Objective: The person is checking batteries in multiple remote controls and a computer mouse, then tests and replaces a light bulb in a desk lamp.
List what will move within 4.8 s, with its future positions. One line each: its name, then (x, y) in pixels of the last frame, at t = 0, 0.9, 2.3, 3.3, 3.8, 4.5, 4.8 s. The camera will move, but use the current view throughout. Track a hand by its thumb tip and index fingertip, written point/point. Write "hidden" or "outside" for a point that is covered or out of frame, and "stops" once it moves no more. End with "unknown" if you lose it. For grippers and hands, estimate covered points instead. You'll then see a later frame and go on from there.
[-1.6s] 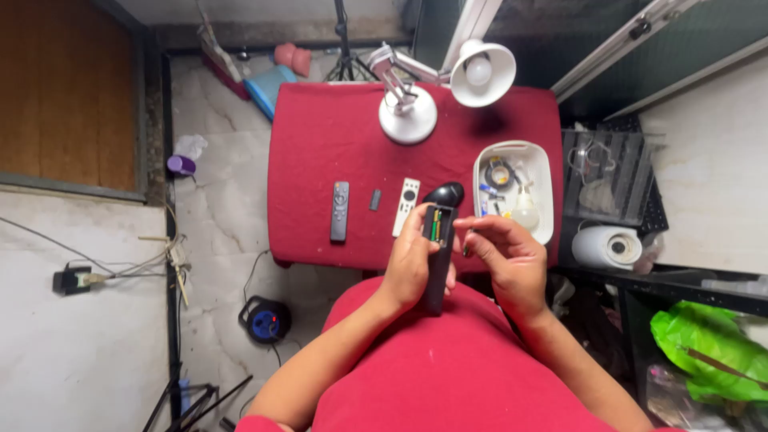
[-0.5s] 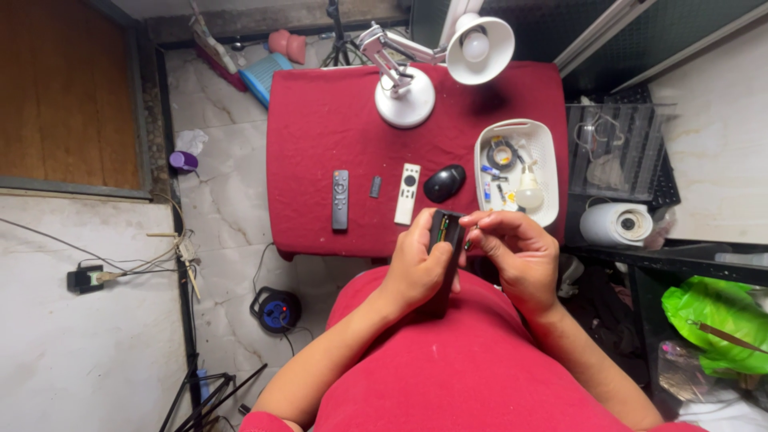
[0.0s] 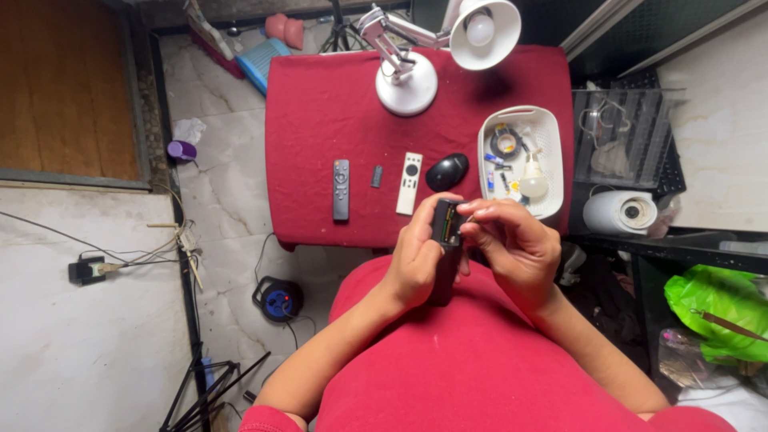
black remote with colored buttons: (444, 251) (454, 259) (448, 244) (372, 221) (377, 241) (375, 228) (394, 213)
small rectangular dark battery cover: (377, 176) (377, 176) (377, 176) (377, 176) (381, 174) (389, 169) (422, 166)
green and black battery: (462, 224) (466, 228) (454, 219) (373, 192) (378, 213) (377, 199) (399, 184)
left hand: (435, 240)/(457, 198) (462, 247)/(464, 210) (457, 229)/(458, 206) (345, 196)/(383, 197) (353, 219)/(386, 212) (354, 205)/(382, 192) (380, 187)/(406, 182)
right hand: (471, 228)/(477, 214) (470, 232)/(482, 223) (462, 216)/(462, 201) (467, 193)/(469, 178) (396, 196)/(366, 167) (391, 181)/(388, 160) (433, 170)/(434, 145)

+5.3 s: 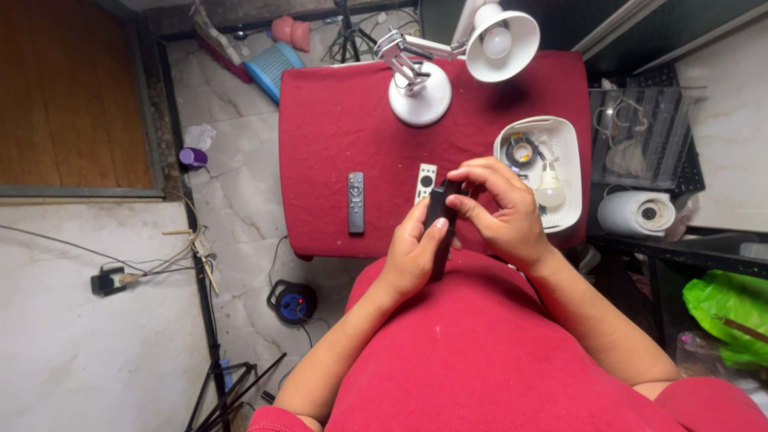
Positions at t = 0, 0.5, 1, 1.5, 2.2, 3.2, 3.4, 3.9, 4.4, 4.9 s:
black remote with colored buttons: (438, 233) (419, 241) (412, 240) (437, 239) (470, 243) (469, 260) (464, 258) (384, 197) stops
grey remote with glossy black back: (355, 202) (355, 202) (355, 202) (355, 202) (355, 202) (355, 202) (355, 202) (355, 202) (360, 180) (364, 183)
small rectangular dark battery cover: (451, 191) (425, 204) (416, 202) (443, 200) (476, 209) (472, 222) (465, 217) hidden hidden hidden
left hand: (442, 220)/(450, 203) (421, 229)/(433, 211) (414, 227)/(427, 208) (440, 225)/(449, 204) (477, 227)/(483, 211) (465, 232)/(479, 224) (461, 230)/(471, 221) (397, 204)/(374, 177) (384, 196)/(360, 175) (366, 197)/(369, 199)
right hand: (451, 201)/(454, 178) (429, 213)/(432, 191) (423, 213)/(425, 192) (449, 210)/(452, 190) (483, 220)/(485, 200) (478, 231)/(478, 210) (477, 234)/(473, 209) (506, 239)/(510, 208) (514, 249)/(518, 218) (507, 245)/(509, 216)

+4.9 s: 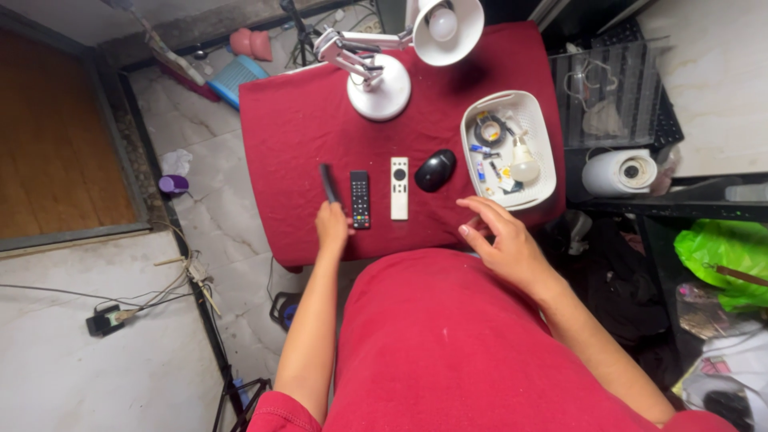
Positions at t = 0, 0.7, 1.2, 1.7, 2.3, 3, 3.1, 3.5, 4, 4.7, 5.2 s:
grey remote with glossy black back: (330, 190) (413, 200) (405, 229) (387, 229) (388, 193) (461, 142) (470, 140) (480, 139) (442, 160) (369, 201) (364, 194)
rounded glossy black battery cover: hidden hidden hidden hidden (409, 242) (481, 195) (485, 191) (487, 184) (462, 181) (381, 174) (368, 169)
black and copper battery: hidden hidden hidden hidden hidden (448, 196) (455, 194) (459, 193) (434, 207) (380, 235) (386, 223)
black and copper battery: hidden hidden hidden hidden hidden (441, 196) (448, 194) (452, 194) (428, 208) (373, 238) (379, 228)
left hand: (335, 203)/(340, 205) (410, 229)/(412, 192) (404, 245)/(408, 213) (396, 242)/(398, 211) (393, 214)/(401, 194) (433, 179)/(450, 172) (437, 175)/(457, 172) (444, 167)/(466, 173) (415, 188)/(436, 186) (364, 220)/(383, 210) (373, 218)/(386, 202)
right hand: (464, 231)/(461, 202) (429, 209)/(413, 187) (415, 221)/(408, 214) (419, 233)/(425, 211) (417, 242)/(417, 226) (502, 188)/(499, 177) (505, 183)/(502, 173) (508, 176)/(505, 162) (475, 178)/(466, 163) (397, 172)/(388, 155) (411, 226)/(407, 203)

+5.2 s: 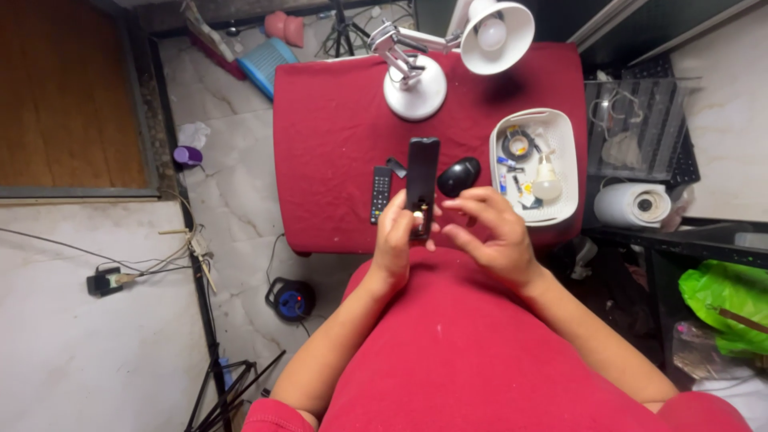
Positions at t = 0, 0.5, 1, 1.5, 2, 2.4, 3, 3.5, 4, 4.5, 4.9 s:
grey remote with glossy black back: (421, 187) (443, 203) (453, 206) (446, 203) (436, 198) (445, 200) (452, 203) (449, 208) (459, 193) (467, 194) (458, 196)
black and copper battery: (424, 221) (484, 197) (509, 221) hidden hidden hidden hidden hidden hidden (552, 203) (552, 203)
black and copper battery: (416, 224) (436, 238) (446, 232) hidden hidden hidden hidden hidden hidden (528, 201) (528, 201)
red and silver battery: hidden hidden hidden hidden hidden hidden hidden hidden (513, 200) (494, 224) (462, 229)
left hand: (412, 213)/(427, 200) (440, 225)/(449, 216) (432, 213)/(450, 191) (432, 210)/(446, 195) (431, 205)/(438, 192) (427, 201)/(447, 213) (430, 198)/(454, 204) (425, 207)/(447, 197) (434, 202)/(460, 187) (443, 212)/(465, 187) (440, 220)/(454, 189)
right hand: (452, 227)/(452, 204) (490, 201)/(489, 196) (480, 216)/(482, 208) (451, 251)/(447, 232) (445, 246)/(442, 225) (457, 240)/(452, 227) (521, 188)/(525, 179) (516, 180)/(517, 176) (518, 197)/(522, 184) (494, 234)/(498, 211) (472, 235)/(465, 214)

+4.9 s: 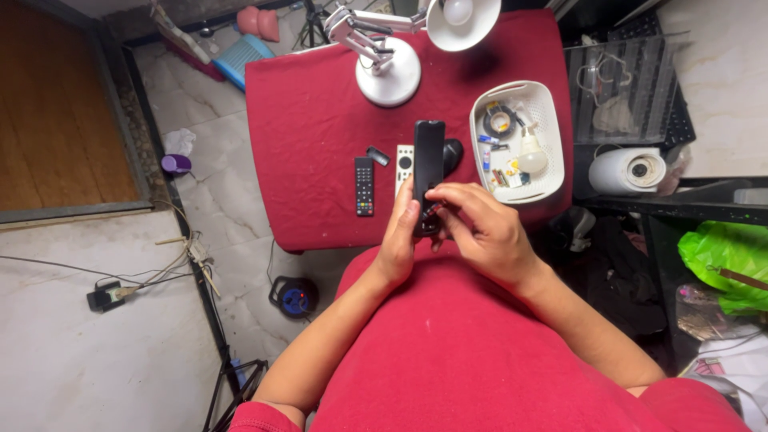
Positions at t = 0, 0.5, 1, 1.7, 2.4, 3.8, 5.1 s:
grey remote with glossy black back: (428, 176) (430, 178) (439, 179) (422, 170) (424, 168) (423, 172) (330, 188)
red and silver battery: (432, 209) (435, 209) (427, 205) (418, 202) (423, 205) (423, 210) (345, 229)
red and silver battery: hidden hidden hidden hidden (506, 147) (432, 209) (354, 226)
left hand: (411, 202)/(425, 170) (427, 220)/(429, 170) (432, 220)/(436, 174) (419, 213)/(423, 169) (429, 212)/(428, 169) (431, 230)/(424, 170) (334, 224)/(350, 191)
right hand: (444, 215)/(433, 194) (443, 214)/(450, 181) (446, 220)/(445, 197) (503, 153)/(510, 132) (500, 151)/(503, 145) (437, 230)/(447, 203) (363, 155)/(363, 147)

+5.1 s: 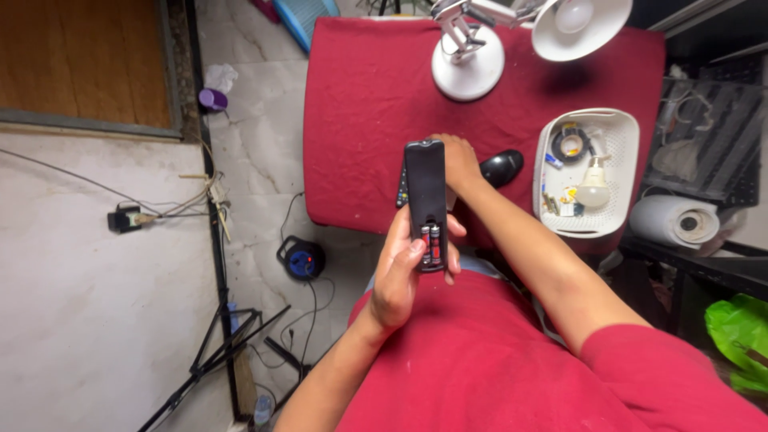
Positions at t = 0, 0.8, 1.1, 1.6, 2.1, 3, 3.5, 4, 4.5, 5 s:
black remote with colored buttons: (402, 186) (402, 186) (402, 186) (402, 186) (402, 186) (402, 186) (436, 161) (496, 181) stops
grey remote with glossy black back: (427, 204) (523, 202) (514, 204) (479, 191) (462, 167) (384, 151) (385, 160) stops
rounded glossy black battery cover: hidden (531, 261) (513, 262) (481, 235) (457, 194) hidden hidden hidden hidden hidden
black computer mouse: (500, 168) (500, 168) (500, 168) (500, 168) (500, 168) (500, 168) (500, 168) (529, 167) (521, 187) (534, 193)
red and silver battery: (426, 246) (509, 230) (504, 232) hidden hidden hidden hidden hidden hidden hidden
red and silver battery: (436, 246) (519, 234) hidden hidden hidden hidden hidden hidden hidden hidden
left hand: (418, 240)/(438, 206) (507, 237)/(528, 205) (492, 243)/(519, 201) (467, 234)/(483, 189) (452, 199)/(467, 174) (388, 172)/(372, 151) (433, 184)/(429, 159) (504, 178)/(512, 154) (506, 189)/(502, 169) (516, 192)/(516, 176)
right hand: (428, 151)/(430, 143) (539, 270)/(555, 247) (516, 266)/(531, 241) (484, 251)/(487, 219) (465, 254)/(470, 210) (487, 256)/(520, 205) (514, 243)/(531, 190) (583, 292)/(593, 231) (585, 295)/(578, 248) (700, 204)/(749, 166)

